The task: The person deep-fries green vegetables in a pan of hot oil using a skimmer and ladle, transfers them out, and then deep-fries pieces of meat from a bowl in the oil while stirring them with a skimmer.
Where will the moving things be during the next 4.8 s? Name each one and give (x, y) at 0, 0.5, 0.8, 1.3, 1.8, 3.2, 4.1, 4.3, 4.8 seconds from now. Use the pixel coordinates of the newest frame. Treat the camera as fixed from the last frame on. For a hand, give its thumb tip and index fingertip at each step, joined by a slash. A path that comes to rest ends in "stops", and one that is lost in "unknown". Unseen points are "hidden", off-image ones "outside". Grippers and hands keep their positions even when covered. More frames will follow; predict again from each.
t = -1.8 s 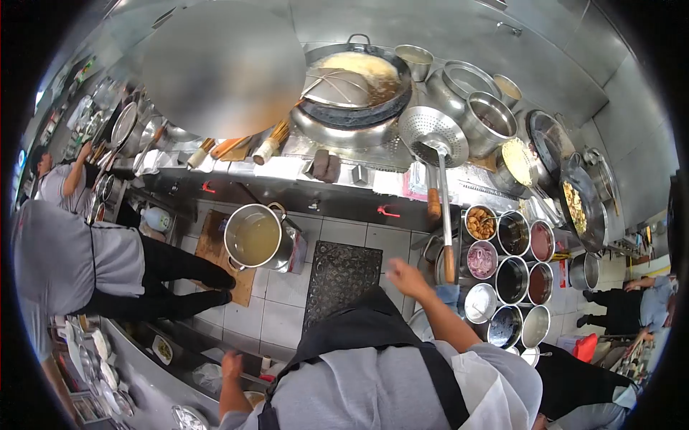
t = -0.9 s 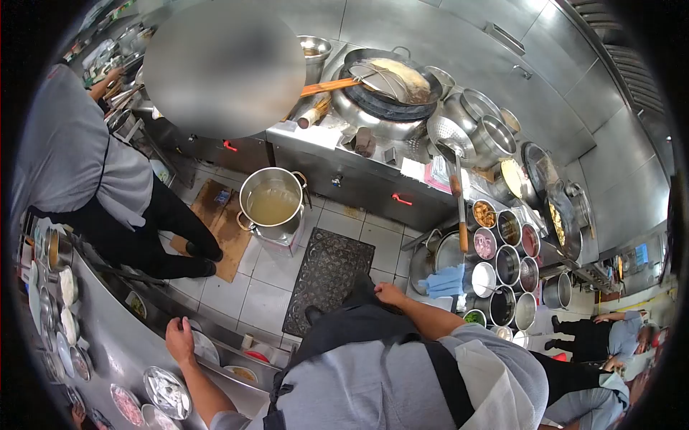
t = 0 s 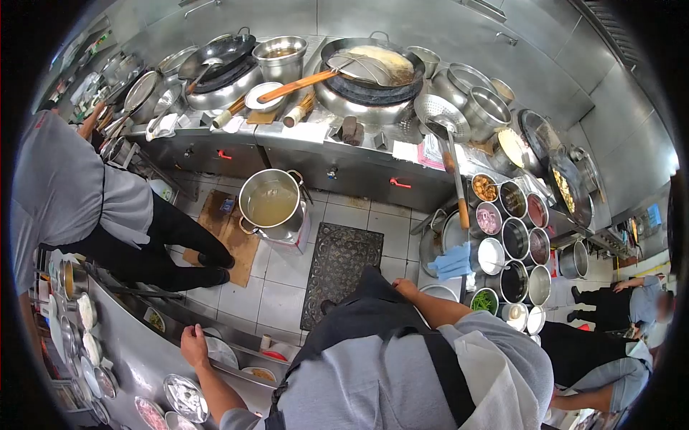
left hand: (196, 326)/(193, 330) (196, 326)/(193, 330) (196, 326)/(192, 330) (198, 326)/(194, 329) (198, 327)/(194, 330) (198, 326)/(195, 331) (207, 321)/(203, 324) (280, 306)/(278, 308) (296, 263)/(294, 265)
right hand: (387, 291)/(390, 287) (387, 290)/(389, 287) (387, 291)/(390, 288) (388, 290)/(392, 288) (388, 290)/(391, 286) (389, 287)/(393, 285) (396, 287)/(397, 284) (402, 285)/(404, 283) (420, 277)/(418, 279)

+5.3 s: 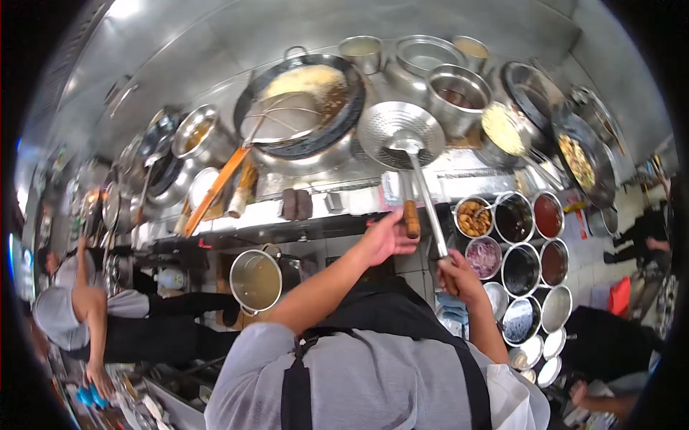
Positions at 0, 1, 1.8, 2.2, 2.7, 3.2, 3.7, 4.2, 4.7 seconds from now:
perforated steel skimmer with short wooden handle: (398, 150) (311, 146) (236, 104) (246, 96) (245, 80) (272, 82) (273, 75) stops
long steel ladle with wooden grip: (428, 204) (428, 150) (338, 97) (300, 96) (288, 85) (333, 76) (326, 79) (327, 83) (323, 66)
left hand: (398, 210)/(411, 219) (305, 205)/(297, 186) (222, 122)/(219, 118) (227, 123)/(224, 113) (234, 110)/(230, 112) (250, 113)/(251, 115) (255, 109)/(255, 111) (254, 112)/(257, 112) (259, 116)/(257, 119)
right hand: (446, 256)/(442, 255) (424, 224)/(433, 206) (311, 124)/(324, 111) (272, 107)/(276, 110) (256, 94)/(262, 99) (316, 120)/(324, 96) (312, 140)/(320, 113) (312, 148)/(322, 118) (327, 133)/(327, 104)

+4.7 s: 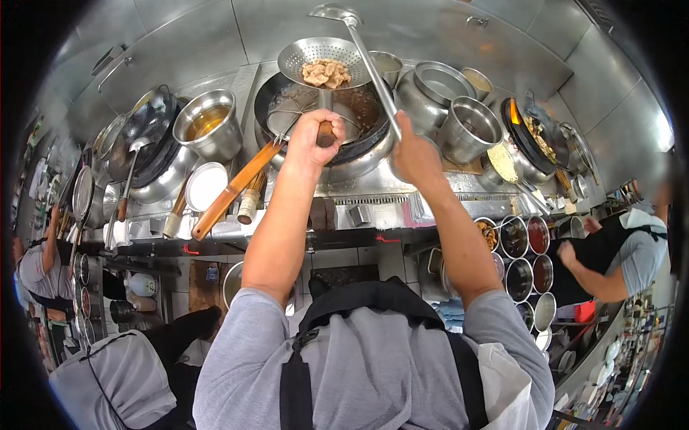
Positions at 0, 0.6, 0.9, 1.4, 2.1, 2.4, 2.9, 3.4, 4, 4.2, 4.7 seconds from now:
perforated steel skimmer with short wooden handle: (325, 75) (325, 75) (356, 41) (399, 100) (424, 162) (420, 159) (424, 166) stops
long steel ladle with wooden grip: (376, 77) (391, 84) (405, 88) (462, 128) (553, 146) (553, 136) (468, 167) (445, 197) (443, 203) stops
wire mesh strainer with long wooden handle: (278, 142) (278, 142) (278, 142) (278, 142) (278, 142) (278, 142) (278, 142) (278, 142) (266, 111) (252, 91) (296, 121)
left hand: (334, 114)/(330, 117) (332, 114)/(327, 117) (373, 92)/(367, 94) (418, 171)/(409, 162) (452, 208)/(448, 207) (459, 211)/(456, 212) (450, 211)/(448, 215) (424, 231)/(417, 205) (251, 176)/(244, 173) (251, 164)/(245, 160) (311, 171)/(305, 167)
right hand: (400, 149)/(403, 120) (416, 147)/(420, 121) (412, 122)/(413, 112) (491, 153)/(497, 165) (550, 169)/(556, 164) (545, 161)/(551, 153) (483, 229)/(486, 204) (457, 259)/(464, 232) stops

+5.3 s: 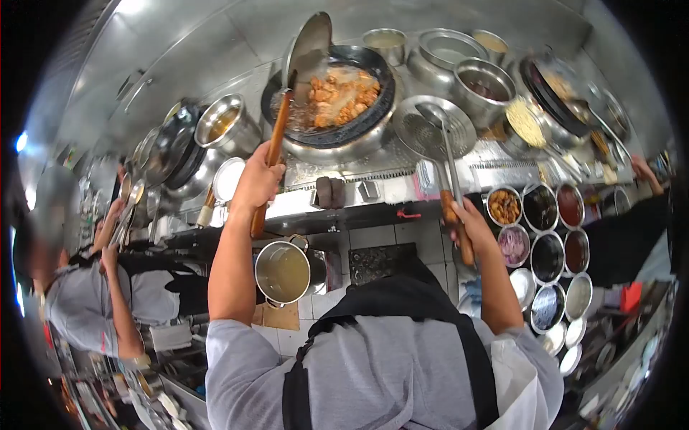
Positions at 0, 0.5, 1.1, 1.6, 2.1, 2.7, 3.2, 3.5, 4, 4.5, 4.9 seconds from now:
wire mesh strainer with long wooden handle: (290, 88) (306, 101) (232, 94) (288, 103) (277, 102) (265, 76) (274, 97) (281, 107) (294, 75) (294, 77) (285, 86)
left hand: (283, 168)/(278, 146) (284, 180)/(285, 155) (232, 160)/(230, 141) (283, 147)/(283, 142) (266, 166)/(268, 153) (254, 156)/(250, 132) (262, 178)/(261, 153) (266, 181)/(268, 158) (281, 133)/(284, 125) (280, 144)/(281, 124) (271, 153)/(274, 128)
right hand: (453, 205)/(450, 200) (458, 208)/(461, 199) (482, 266)/(470, 269) (443, 333)/(464, 315) (466, 279)/(458, 285) (455, 287)/(452, 294) (453, 275)/(448, 283) (448, 284)/(447, 289) (449, 279)/(445, 287) (448, 288)/(445, 296) (446, 273)/(442, 280)

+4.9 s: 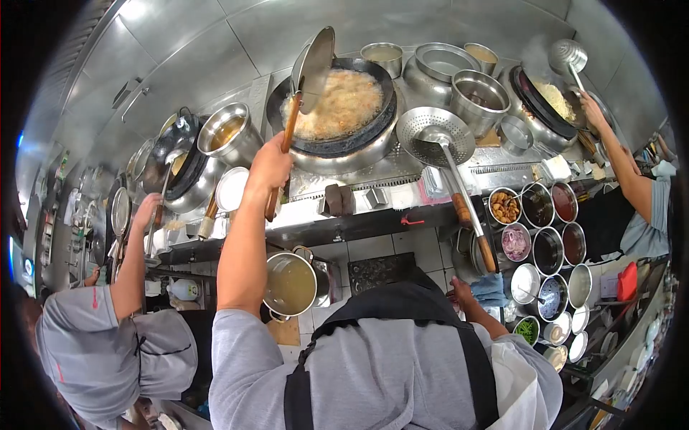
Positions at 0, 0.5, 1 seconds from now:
right hand: (453, 275)/(449, 283) (453, 282)/(450, 289) (448, 304)/(446, 310)

